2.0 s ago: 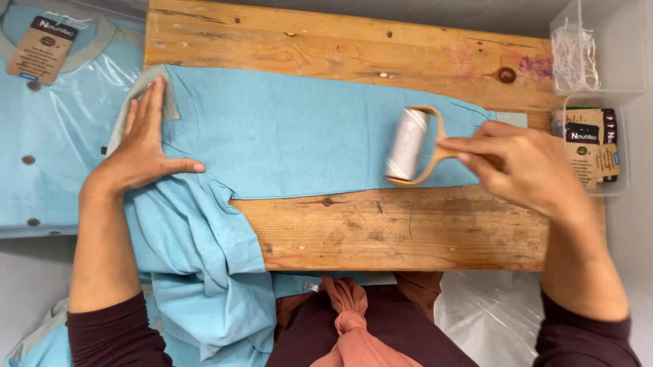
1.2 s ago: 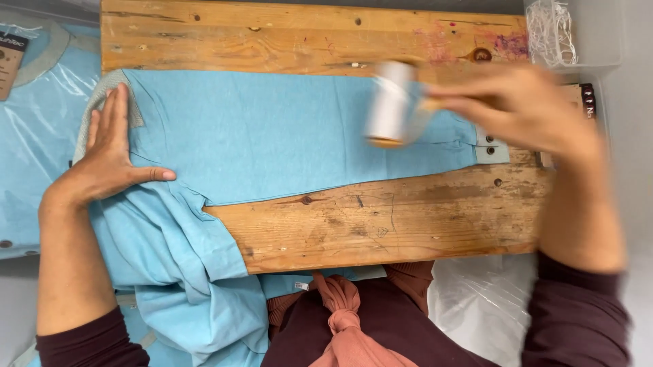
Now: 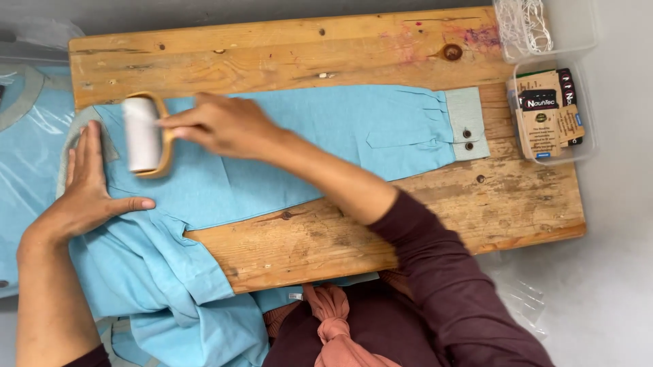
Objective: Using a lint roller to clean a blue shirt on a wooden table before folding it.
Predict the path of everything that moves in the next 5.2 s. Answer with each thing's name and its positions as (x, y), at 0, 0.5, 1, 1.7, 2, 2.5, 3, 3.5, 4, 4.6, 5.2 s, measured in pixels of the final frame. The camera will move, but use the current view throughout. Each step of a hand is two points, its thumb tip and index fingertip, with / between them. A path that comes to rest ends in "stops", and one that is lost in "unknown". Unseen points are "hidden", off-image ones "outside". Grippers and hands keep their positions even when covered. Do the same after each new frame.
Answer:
lint roller with yellow handle: (150, 134) (392, 111) (336, 152) (139, 107) (369, 136) (316, 82) (570, 122) (565, 115) stops
light blue long-sleeved shirt with grey yoke: (199, 194) (193, 198) (195, 201) (187, 208) (190, 198) (197, 197) (197, 193) (226, 233) (334, 271) (379, 290) (384, 301)
left hand: (153, 202)/(90, 124) (155, 202)/(89, 123) (155, 202)/(92, 123) (155, 203)/(87, 122) (155, 203)/(90, 122) (157, 203)/(91, 122) (73, 146)/(54, 124) (158, 299)/(161, 278) (280, 341)/(278, 331) (295, 313)/(301, 296) (390, 285)/(390, 246)
right hand: (174, 136)/(155, 125) (431, 124)/(417, 104) (373, 145)/(354, 140) (190, 123)/(159, 106) (409, 150)/(393, 130) (344, 105)/(335, 80) (590, 166)/(599, 142) (408, 134)/(422, 83) (454, 294)/(469, 304) (494, 238)/(491, 224) (385, 280)/(397, 219)

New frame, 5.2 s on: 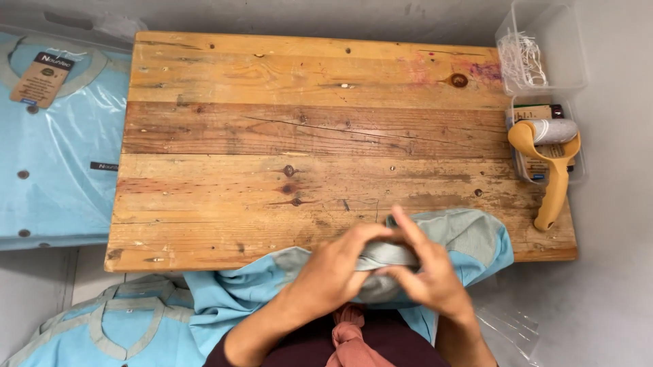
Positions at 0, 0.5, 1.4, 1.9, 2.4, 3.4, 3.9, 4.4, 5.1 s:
lint roller with yellow handle: (549, 140) (549, 140) (549, 140) (549, 140) (549, 140) (258, 159) (306, 171) (418, 185) (314, 171)
light blue long-sleeved shirt with grey yoke: (377, 285) (360, 287) (376, 303) (420, 203) (406, 206) (409, 187) (420, 246) (387, 209) (391, 223)
left hand: (385, 269)/(388, 231) (315, 301)/(315, 298) (239, 309)/(228, 292) (129, 192)/(154, 206) (160, 155)/(125, 136) (118, 116)/(115, 129) (114, 116)/(114, 130) (113, 121)/(111, 126) (109, 118)/(110, 122)
right hand: (380, 270)/(396, 211) (398, 266)/(400, 218) (619, 311)/(606, 324) (522, 103)/(523, 96) (429, 184)/(426, 167) (288, 176)/(276, 161) (328, 184)/(323, 172) (456, 200)/(439, 181) (349, 187)/(330, 169)

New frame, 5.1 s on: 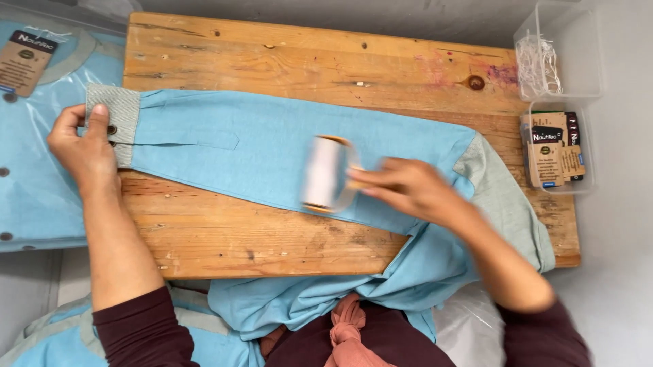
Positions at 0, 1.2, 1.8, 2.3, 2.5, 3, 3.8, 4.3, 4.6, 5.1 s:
lint roller with yellow handle: (331, 175) (440, 142) (468, 139) (185, 118) (318, 137) (246, 154) (364, 160) (401, 164) (361, 115) (336, 128)
light blue long-sleeved shirt with grey yoke: (398, 224) (404, 208) (398, 207) (416, 190) (394, 210) (392, 223) (399, 216) stops
left hand: (100, 107)/(100, 112) (96, 107)/(94, 110) (96, 110)/(93, 113) (103, 112)/(103, 118) (101, 110)/(99, 116) (97, 110)/(96, 103) (94, 110)/(95, 101) (93, 109)/(90, 99) (95, 108)/(91, 99) (94, 111)/(87, 104)
right hand: (368, 193)/(348, 174) (472, 146)/(463, 138) (511, 143)/(497, 134) (219, 122)/(198, 112) (356, 148)/(341, 133) (291, 167)/(259, 147) (409, 178)/(382, 157) (448, 180)/(425, 161) (413, 135)/(389, 107) (374, 135)/(358, 123)

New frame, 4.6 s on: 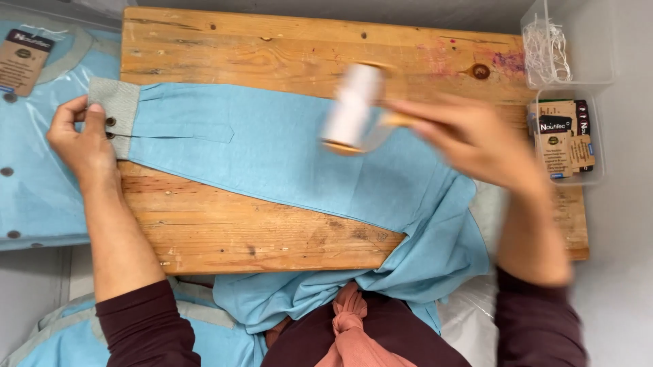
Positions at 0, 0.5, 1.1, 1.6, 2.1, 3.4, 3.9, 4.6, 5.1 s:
lint roller with yellow handle: (359, 109) (334, 123) (329, 95) (380, 166) (279, 154) (152, 117) (402, 201) (440, 145) (397, 157)
light blue long-sleeved shirt with grey yoke: (398, 209) (400, 212) (396, 212) (396, 219) (396, 220) (412, 202) (411, 251) (395, 221) (385, 226)
left hand: (95, 106)/(90, 97) (95, 109)/(87, 102) (92, 109)/(85, 102) (90, 107)/(84, 101) (86, 107)/(83, 102) (81, 109)/(78, 101) (76, 109)/(76, 103) (73, 114)/(72, 111) (66, 116)/(65, 118)
right hand: (412, 129)/(388, 101) (374, 129)/(357, 117) (369, 115)/(353, 99) (427, 179)/(402, 161) (319, 170)/(297, 151) (175, 128)/(158, 113) (451, 217)/(423, 200) (487, 142)/(461, 132) (445, 162)/(423, 147)

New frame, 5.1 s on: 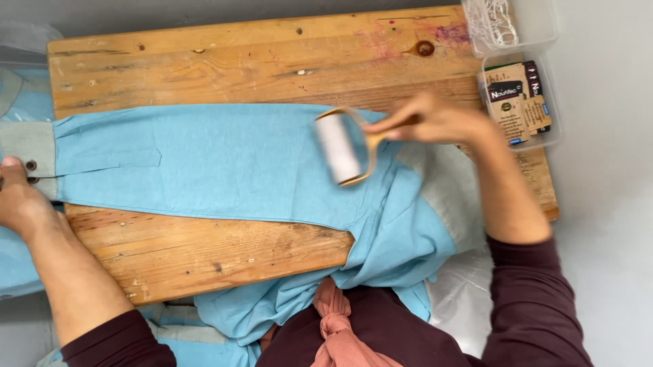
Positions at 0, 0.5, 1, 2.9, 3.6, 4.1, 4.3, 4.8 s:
lint roller with yellow handle: (346, 146) (534, 90) stops
light blue long-sleeved shirt with grey yoke: (362, 214) (367, 207) (346, 219) (292, 161) (295, 168) (302, 183) stops
left hand: (8, 159)/(8, 161) (259, 121)/(255, 103) (265, 150)/(276, 128) (50, 67)/(0, 60) (165, 282)/(156, 297) (139, 288)/(127, 278) (132, 300)/(119, 280) (97, 138)/(83, 116)
right hand: (390, 143)/(368, 131) (536, 135)/(554, 107) (416, 218)/(443, 164) unknown

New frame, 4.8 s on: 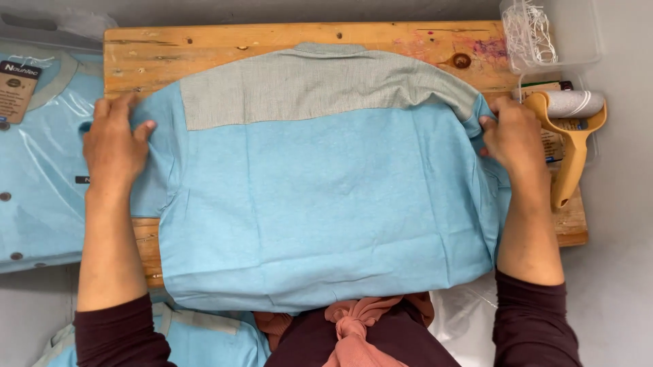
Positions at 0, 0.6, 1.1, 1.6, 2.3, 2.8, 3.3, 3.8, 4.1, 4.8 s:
lint roller with yellow handle: (571, 112) (571, 112) (571, 112) (571, 112) (569, 119) (299, 105) (275, 69) (221, 61) (320, 62) (326, 23)
light blue long-sleeved shirt with grey yoke: (326, 183) (317, 156) (314, 164) (323, 175) (323, 175) (327, 180) (323, 178) (321, 172) stops
left hand: (140, 122)/(130, 100) (132, 102)/(116, 83) (177, 261)/(155, 250) (168, 259)/(137, 247) (164, 142)/(158, 119) (163, 65)/(155, 71) (170, 65)/(155, 73) (166, 63)/(151, 71) stops
right hand: (486, 116)/(491, 124) (471, 58)/(488, 12) (469, 206)/(480, 202) (506, 196)/(537, 174) (568, 174)/(590, 163) (349, 128)/(328, 101) (295, 63)/(285, 55) (246, 52)/(237, 49) (348, 59)/(339, 50) (344, 58)/(336, 33)

